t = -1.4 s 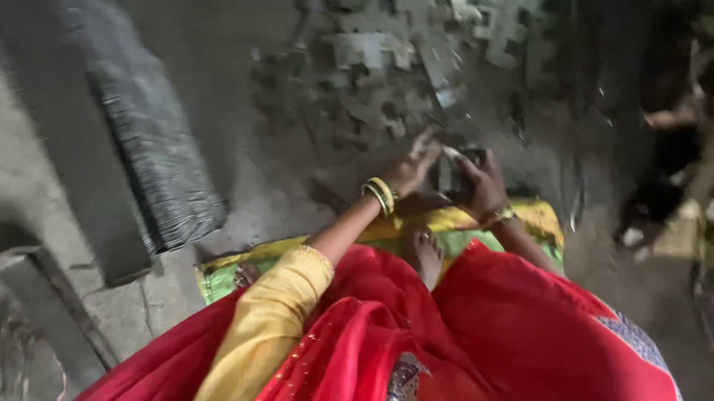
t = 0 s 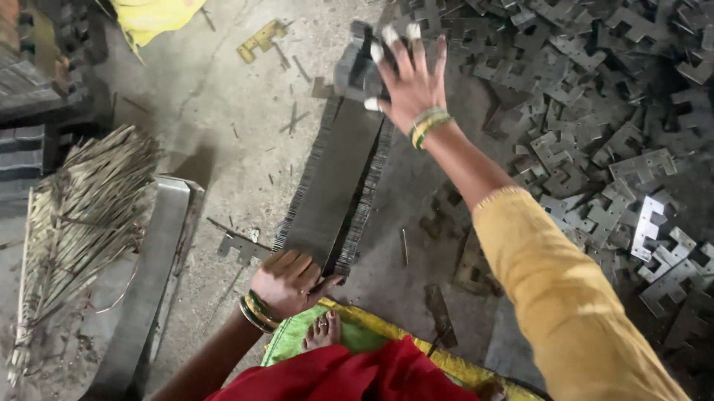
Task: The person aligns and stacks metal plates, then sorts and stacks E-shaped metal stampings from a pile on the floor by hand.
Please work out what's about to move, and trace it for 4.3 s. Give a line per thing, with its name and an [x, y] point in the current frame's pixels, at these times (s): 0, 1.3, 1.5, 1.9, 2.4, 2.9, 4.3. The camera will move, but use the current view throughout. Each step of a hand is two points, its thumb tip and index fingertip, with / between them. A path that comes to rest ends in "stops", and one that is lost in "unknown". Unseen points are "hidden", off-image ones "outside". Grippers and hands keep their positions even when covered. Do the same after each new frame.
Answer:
stack of E-shaped metal plates: [363, 74] [417, 86] stops
bunch of E-shaped metal stampings: hidden hidden [461, 208] [571, 226] [516, 242] [490, 242] [520, 262]
left hand: [338, 277]/[306, 280] [458, 225]/[445, 189] [462, 219]/[450, 206] [549, 248]/[560, 247] [522, 220]/[519, 216] [496, 223]/[495, 226] [523, 232]/[533, 244]
right hand: [372, 104]/[382, 56] [555, 249]/[572, 218] [569, 244]/[583, 224] [577, 260]/[580, 228] [563, 237]/[573, 214] [565, 230]/[575, 211] [592, 259]/[588, 238]

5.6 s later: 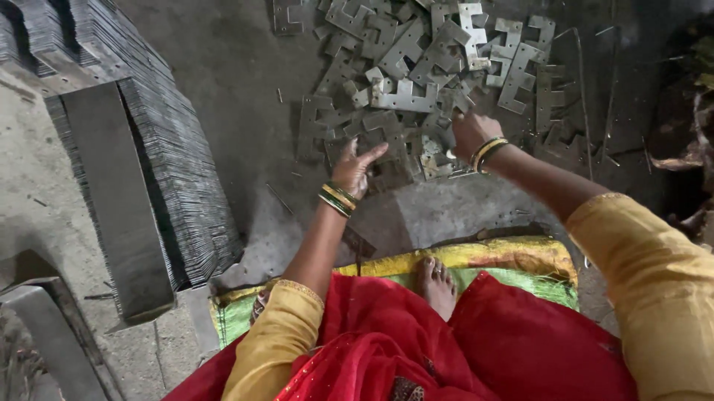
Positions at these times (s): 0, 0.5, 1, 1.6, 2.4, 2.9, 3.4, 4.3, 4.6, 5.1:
bunch of E-shaped metal stampings: [385, 150] [354, 158] [346, 153] [340, 162] [344, 153] [355, 144] [366, 160] [360, 167] [337, 171] [358, 164]
left hand: [382, 147]/[371, 130] [341, 126]/[329, 135] [320, 125]/[333, 126] [318, 134]/[323, 134] [305, 126]/[326, 119] [320, 124]/[345, 117] [355, 132]/[369, 129] [322, 143]/[338, 145] [298, 147]/[331, 141] [317, 141]/[352, 135]
right hand: [454, 145]/[463, 123] [425, 163]/[416, 148] [403, 95]/[396, 78] [385, 161]/[368, 157] [394, 149]/[387, 121] [421, 133]/[428, 108] [439, 126]/[446, 110] [387, 110]/[383, 88] [388, 128]/[369, 105] [417, 99]/[401, 73]

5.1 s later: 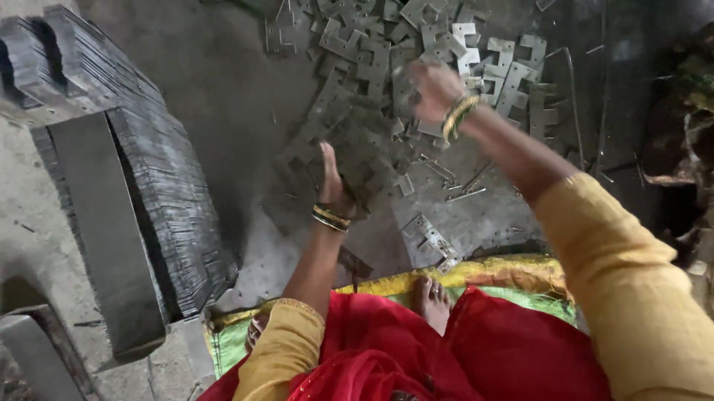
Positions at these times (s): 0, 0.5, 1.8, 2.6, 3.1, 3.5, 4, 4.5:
bunch of E-shaped metal stampings: [363, 167] [357, 158] [373, 164] [376, 157] [357, 147] [356, 162] [367, 182] [348, 167]
left hand: [322, 145]/[356, 139] [316, 141]/[355, 133] [360, 134]/[376, 135] [355, 130]/[379, 134] [314, 131]/[354, 119] [313, 145]/[355, 135] [334, 151]/[377, 157] [307, 157]/[321, 144]
right hand: [420, 101]/[404, 76] [454, 90]/[432, 58] [495, 123]/[491, 118] [461, 101]/[453, 86] [485, 129]/[482, 106] [462, 137]/[448, 132] [415, 86]/[423, 58] [381, 107]/[396, 88]

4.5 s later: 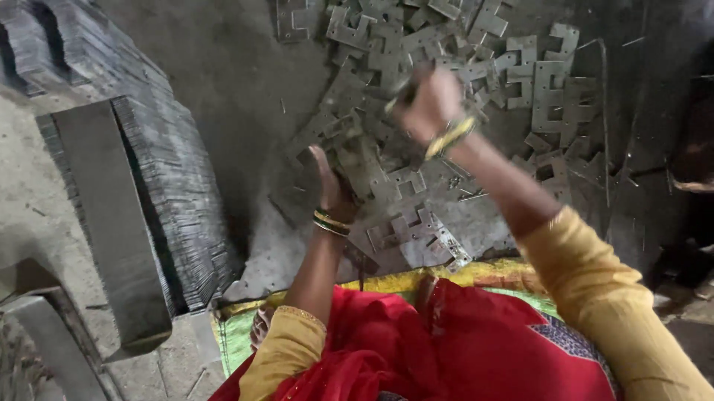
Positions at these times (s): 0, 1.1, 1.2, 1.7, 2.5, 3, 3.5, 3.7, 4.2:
bunch of E-shaped metal stampings: [357, 165] [341, 189] [342, 187] [345, 182] [340, 169] [353, 165] [354, 175] [357, 180] [368, 186]
left hand: [315, 154]/[330, 139] [314, 168]/[323, 157] [310, 166]/[321, 156] [326, 176]/[339, 169] [316, 164]/[334, 159] [329, 162]/[337, 152] [334, 164]/[349, 159] [324, 157]/[347, 156] [343, 170]/[355, 162]
right hand: [395, 102]/[412, 81] [418, 145]/[416, 122] [414, 133]/[410, 114] [429, 131]/[433, 111] [424, 119]/[428, 90] [418, 127]/[436, 101] [409, 116]/[422, 103] [406, 131]/[421, 111] [430, 137]/[430, 114]

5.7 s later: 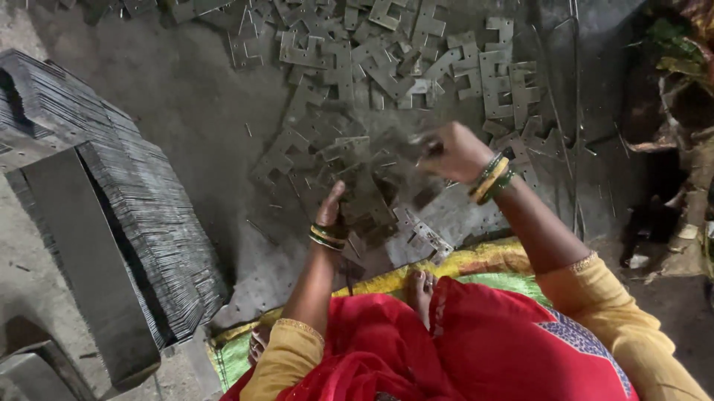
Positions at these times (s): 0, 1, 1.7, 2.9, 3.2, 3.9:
bunch of E-shaped metal stampings: [366, 203] [350, 203] [349, 202] [346, 211] [356, 217] [317, 137]
left hand: [344, 185]/[355, 180] [337, 188]/[342, 185] [330, 194]/[338, 190] [334, 206]/[343, 201] [335, 202]/[346, 199] [298, 163]/[279, 125]
right hand: [421, 158]/[418, 122] [406, 89]/[391, 56] [409, 98]/[413, 84] [397, 66]/[396, 38] [413, 74]/[409, 58] [333, 166]/[320, 109]

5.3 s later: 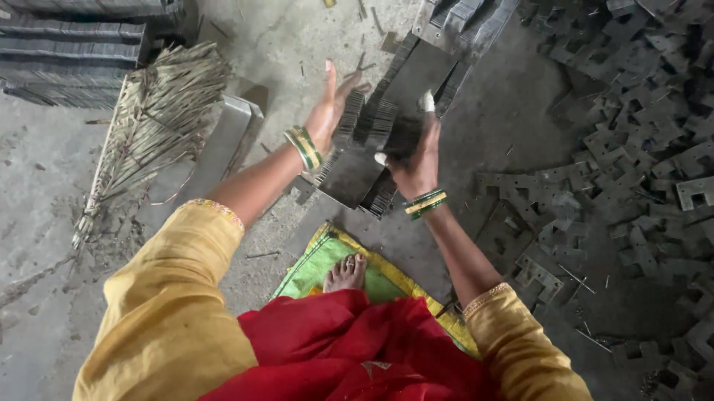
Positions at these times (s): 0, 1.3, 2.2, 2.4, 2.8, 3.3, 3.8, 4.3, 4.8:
bunch of E-shaped metal stampings: [374, 125] [438, 70] [438, 70] [438, 70] hidden hidden hidden hidden hidden
small bunch of E-shaped metal stampings: hidden hidden hidden hidden hidden [515, 222] [458, 182] [458, 190] [485, 204]
left hand: [329, 62]/[361, 70] [436, 164]/[427, 124] [492, 209]/[488, 195] [511, 222]/[511, 195] [493, 212]/[486, 199] [512, 218]/[510, 192] [465, 191]/[473, 185] [473, 195]/[477, 184] [497, 199]/[483, 188]

